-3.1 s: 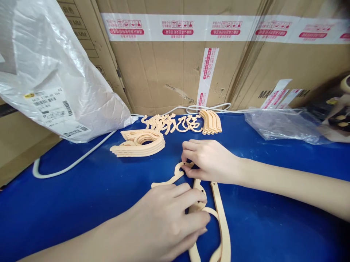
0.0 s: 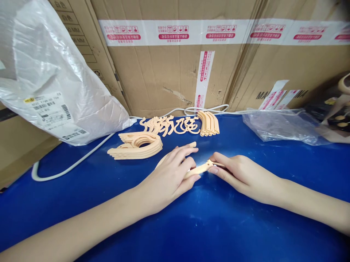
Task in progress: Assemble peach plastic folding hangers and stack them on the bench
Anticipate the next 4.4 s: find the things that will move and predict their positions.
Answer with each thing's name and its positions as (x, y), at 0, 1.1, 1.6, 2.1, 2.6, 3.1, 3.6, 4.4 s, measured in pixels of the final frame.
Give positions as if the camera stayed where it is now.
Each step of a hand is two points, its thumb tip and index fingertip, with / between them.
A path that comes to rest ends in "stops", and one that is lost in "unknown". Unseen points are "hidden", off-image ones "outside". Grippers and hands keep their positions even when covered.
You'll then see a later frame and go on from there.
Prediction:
small curved peach hanger clip: (217, 164) (212, 167) hidden hidden hidden hidden hidden (221, 175)
left hand: (199, 176)/(196, 175) (198, 177)/(196, 178) (198, 179)/(194, 179) (198, 179)/(194, 180) (198, 180)/(197, 179) (199, 180)/(197, 182) (200, 179)/(203, 178) (199, 183)/(198, 185)
right hand: (209, 169)/(214, 173) (210, 173)/(217, 173) (211, 173)/(218, 173) (210, 174)/(214, 171) (209, 173)/(214, 176) (209, 175)/(216, 174) (210, 174)/(217, 174) (211, 177)/(219, 177)

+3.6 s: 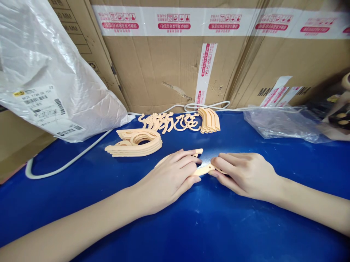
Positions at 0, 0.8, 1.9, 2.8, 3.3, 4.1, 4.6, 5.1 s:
peach plastic folding hanger: (183, 165) (185, 167) (184, 167) (183, 171) (188, 174) (187, 177) (188, 179) (190, 173)
small curved peach hanger clip: hidden (223, 173) (221, 173) (220, 178) (213, 166) (207, 166) hidden hidden
left hand: (201, 178)/(204, 176) (201, 182)/(200, 184) (200, 182)/(198, 185) (183, 164)/(195, 169) (185, 159)/(188, 160) (184, 160)/(184, 160) (182, 157)/(180, 160) (184, 164)/(185, 163)
right hand: (213, 172)/(219, 172) (213, 175)/(221, 175) (212, 176)/(224, 177) (224, 183)/(221, 186) (222, 171)/(211, 180) (214, 203)/(206, 177) (217, 202)/(210, 206) (220, 172)/(208, 182)

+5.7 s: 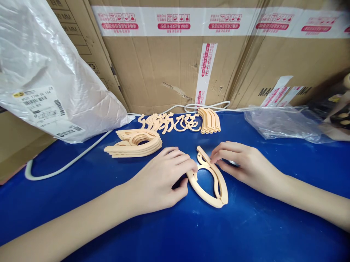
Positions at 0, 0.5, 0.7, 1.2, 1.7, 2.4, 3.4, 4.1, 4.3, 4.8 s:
peach plastic folding hanger: (207, 179) (208, 187) (201, 175) (200, 163) (196, 162) (137, 136) stops
small curved peach hanger clip: (217, 184) (223, 183) (216, 168) (212, 153) (210, 153) hidden hidden hidden hidden hidden
left hand: (185, 177)/(199, 175) (203, 217)/(205, 169) (199, 195)/(200, 162) (202, 190)/(195, 148) (193, 177)/(199, 144) (135, 144)/(138, 123) (137, 148)/(140, 126) (135, 153)/(138, 124) (135, 152)/(138, 124) (132, 155)/(136, 123)
right hand: (216, 162)/(212, 166) (215, 168)/(207, 167) (214, 162)/(214, 163) (216, 156)/(222, 166) (222, 145)/(227, 170) (213, 170)/(202, 162) stops

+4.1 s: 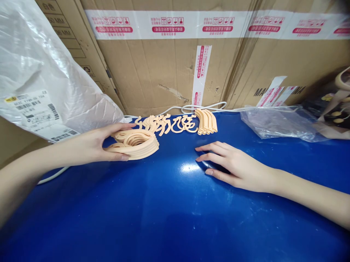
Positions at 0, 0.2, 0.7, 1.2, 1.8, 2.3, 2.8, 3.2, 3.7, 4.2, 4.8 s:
left hand: (130, 156)/(133, 127) (130, 155)/(134, 127) (128, 158)/(132, 126) (128, 156)/(132, 126) (115, 128)/(122, 122) (117, 138)/(120, 132) (118, 138)/(122, 132) (116, 137)/(117, 132) (120, 138)/(119, 131) (127, 127)/(132, 110) (177, 192)/(186, 166)
right hand: (208, 173)/(198, 164) (208, 172)/(198, 164) (208, 173)/(198, 164) (208, 173)/(198, 164) (209, 173)/(198, 164) (209, 173)/(198, 164) (209, 172)/(198, 164) (208, 173)/(198, 164) (209, 173)/(198, 164) (207, 172)/(198, 164) (207, 165)/(196, 158)

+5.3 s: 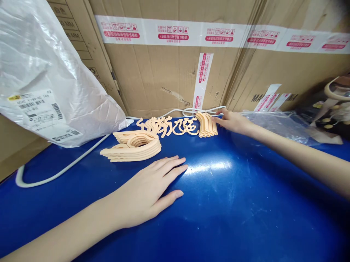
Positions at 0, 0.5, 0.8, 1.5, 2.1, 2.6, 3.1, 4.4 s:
pair of peach hanger arms: (212, 124) (212, 123) (216, 124) (201, 181) (203, 186) stops
peach plastic hanger hook: hidden hidden (190, 129) (190, 129) (190, 129) (190, 129) (188, 127) (175, 165)
right hand: (212, 117)/(215, 115) (209, 119)/(214, 122) (210, 120)/(214, 125) (207, 187)/(191, 172) (191, 139)/(192, 137) (187, 125)/(189, 126) (184, 124)/(185, 125) (193, 173)/(191, 175)

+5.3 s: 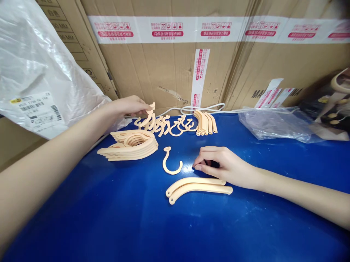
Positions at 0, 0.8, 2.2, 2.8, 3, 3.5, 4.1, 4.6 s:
notched peach hanger connector: (149, 116) (198, 149) (197, 149) (198, 149) stops
left hand: (156, 111)/(147, 116) (210, 142)/(208, 144) (192, 155)/(193, 156) (189, 152)/(190, 154) (184, 155)/(190, 157) (183, 157)/(187, 158) (186, 154)/(184, 158) (186, 154)/(186, 156)
right hand: (197, 166)/(195, 170) (205, 141)/(207, 138) (202, 144)/(199, 143) (202, 144)/(201, 145) (202, 144)/(200, 145) (204, 143)/(202, 145) (204, 143)/(202, 145) (204, 141)/(203, 140)

